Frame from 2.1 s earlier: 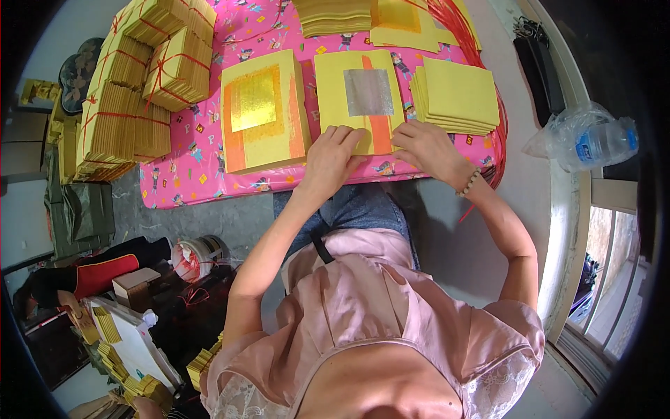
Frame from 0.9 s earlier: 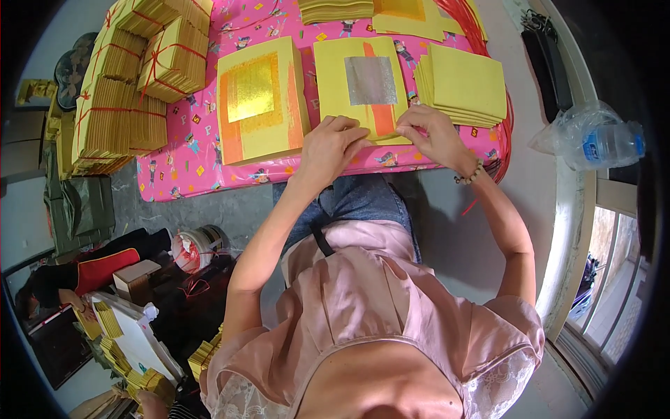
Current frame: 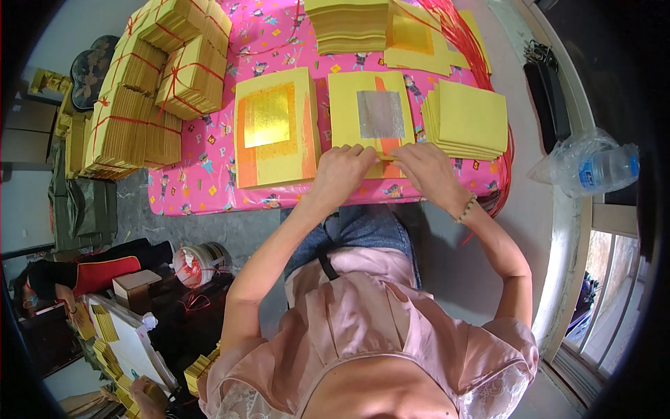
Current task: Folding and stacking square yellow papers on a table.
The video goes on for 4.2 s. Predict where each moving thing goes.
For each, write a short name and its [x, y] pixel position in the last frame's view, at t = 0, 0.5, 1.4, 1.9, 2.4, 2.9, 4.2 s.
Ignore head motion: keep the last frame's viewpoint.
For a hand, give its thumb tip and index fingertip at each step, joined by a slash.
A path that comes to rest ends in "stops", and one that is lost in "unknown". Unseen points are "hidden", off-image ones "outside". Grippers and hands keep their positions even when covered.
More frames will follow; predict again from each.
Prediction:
yellow paper with silver foil square: [371, 115] [371, 95] [372, 95] [372, 95] [369, 94] [368, 95] [370, 86]
left hand: [372, 162]/[367, 157] [390, 148]/[389, 110] [397, 132]/[387, 94] [395, 132]/[386, 97] [392, 134]/[386, 100] [386, 136]/[378, 101] [345, 80]/[319, 64]
right hand: [397, 167]/[397, 155] [390, 78]/[391, 75] [366, 76]/[363, 73] [368, 78]/[361, 74] [398, 136]/[396, 115] unknown

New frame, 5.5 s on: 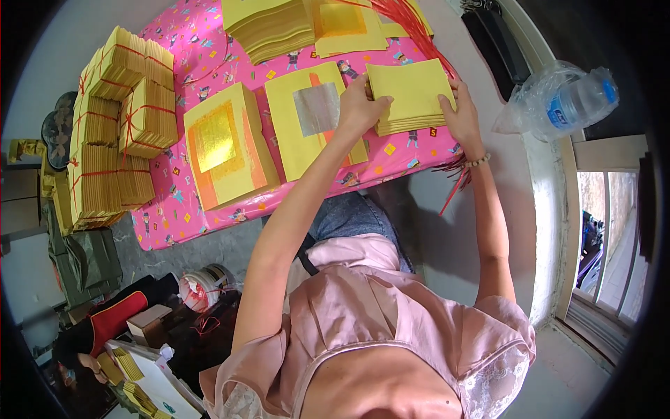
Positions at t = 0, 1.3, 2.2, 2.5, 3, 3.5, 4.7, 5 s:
yellow paper with silver foil square: [410, 89] [417, 76] stops
yellow paper with silver foil square: [313, 118] [304, 127] [298, 129] [297, 126] [286, 114] [292, 92] [297, 91] [299, 89]
left hand: [390, 100]/[377, 82] [323, 173]/[315, 142] [324, 171]/[323, 159] [328, 170]/[326, 154] [318, 153]/[322, 137] [341, 134]/[324, 97] [346, 122]/[322, 91] [348, 122]/[325, 91]
right hand: [442, 94]/[448, 80] [372, 160]/[364, 143] [361, 148]/[365, 146] [361, 147]/[366, 145] [342, 142]/[342, 132] [318, 66]/[321, 61] [308, 76]/[302, 70] [310, 78]/[304, 69]

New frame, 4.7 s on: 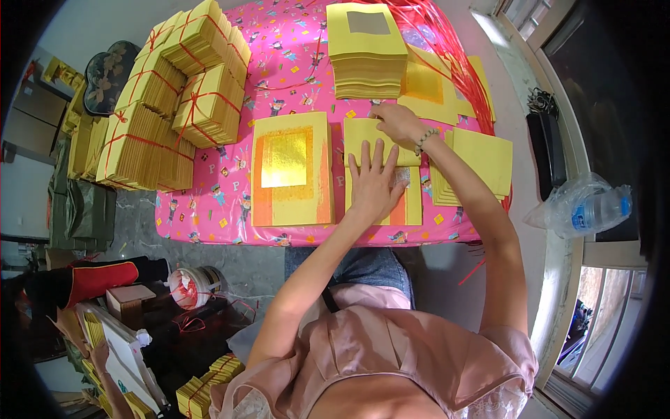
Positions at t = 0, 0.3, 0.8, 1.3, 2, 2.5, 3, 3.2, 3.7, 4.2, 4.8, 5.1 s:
yellow paper with silver foil square: [382, 142] [384, 142] [383, 143] [385, 143] [389, 140] [396, 131] [476, 163] [493, 166] [479, 171] [477, 173] [469, 172] [480, 163]
right hand: [380, 126]/[374, 117] [381, 128]/[377, 117] [402, 180]/[400, 156] [391, 190]/[401, 159] [397, 165]/[393, 147] [405, 166]/[410, 143] [484, 167]/[499, 150] [500, 169]/[510, 154] [489, 174]/[498, 161] [470, 171]/[485, 147] [458, 175]/[467, 149] [469, 168]/[475, 148]

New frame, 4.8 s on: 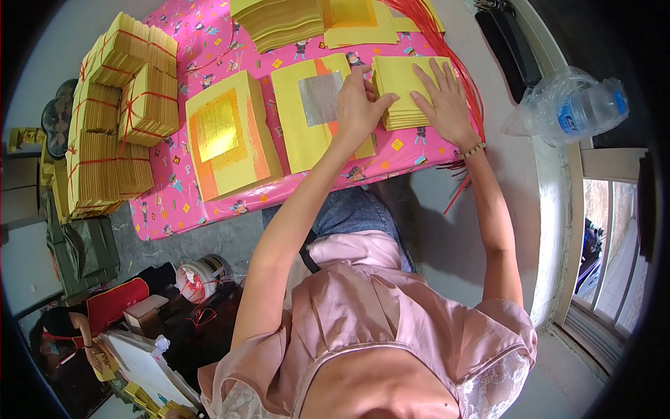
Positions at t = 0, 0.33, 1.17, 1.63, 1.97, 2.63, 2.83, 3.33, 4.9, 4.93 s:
yellow paper with silver foil square: [412, 84] [428, 68] stops
yellow paper with silver foil square: [319, 112] [319, 112] [305, 121] [304, 119] [303, 120] [299, 110] [289, 102] [282, 82] [304, 77] [305, 77]
left hand: [392, 94]/[369, 74] [349, 124]/[342, 108] [334, 165]/[331, 146] [335, 164]/[330, 148] [334, 164]/[330, 146] [333, 157]/[333, 142] [328, 150]/[326, 141] [343, 132]/[336, 98] [356, 119]/[332, 81] [356, 119]/[332, 81]
right hand: [412, 96]/[416, 66] [421, 84]/[424, 62] [370, 157]/[370, 146] [369, 143]/[371, 140] [368, 142]/[371, 140] [369, 139]/[372, 135] [351, 146]/[351, 126] [334, 64]/[336, 58] [317, 66]/[309, 61] [317, 67]/[310, 60]

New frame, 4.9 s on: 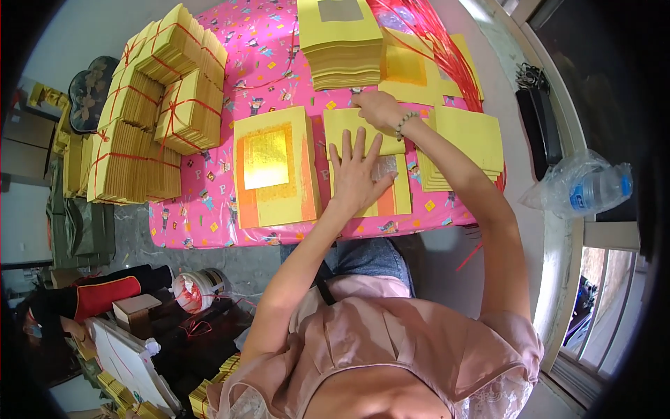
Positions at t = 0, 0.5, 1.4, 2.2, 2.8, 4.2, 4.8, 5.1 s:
yellow paper with silver foil square: [364, 132] [362, 135] [360, 129] [373, 99] [454, 136] [458, 144] [470, 134] [471, 136]
left hand: [394, 175]/[378, 135] [387, 180]/[378, 138] [362, 163]/[356, 133] [345, 116]/[317, 91] [439, 147]/[429, 132] [440, 160]/[420, 133] [319, 222]/[321, 209] [272, 227]/[265, 210]
right hand: [363, 115]/[356, 107] [391, 178]/[384, 149] [371, 153]/[373, 140] [404, 128]/[418, 105] [481, 141]/[492, 124] [452, 152]/[458, 125] [447, 133]/[444, 122] [327, 209]/[324, 193]

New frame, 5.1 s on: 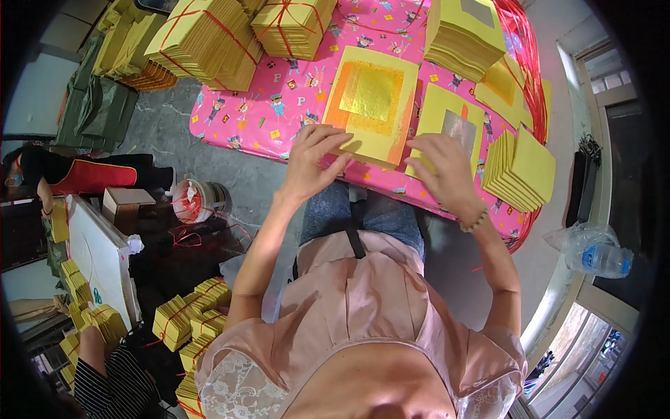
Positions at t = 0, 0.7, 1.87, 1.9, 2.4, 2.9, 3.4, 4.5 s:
yellow paper with gold foil square: [371, 104] [371, 103] [370, 101] [369, 101] [370, 100] [369, 89] [374, 78] [375, 80]
left hand: [346, 156]/[348, 137] [344, 162]/[347, 130] [342, 146]/[344, 132] [342, 146]/[344, 132] [349, 140]/[342, 129] [360, 119]/[367, 89] [388, 121]/[390, 82] [393, 123]/[389, 83]
right hand: [411, 162]/[415, 146] [393, 157]/[395, 153] [390, 144]/[394, 148] [390, 144]/[394, 148] [391, 145]/[396, 144] [398, 103]/[407, 104] [400, 60]/[414, 61] [376, 67]/[380, 61]

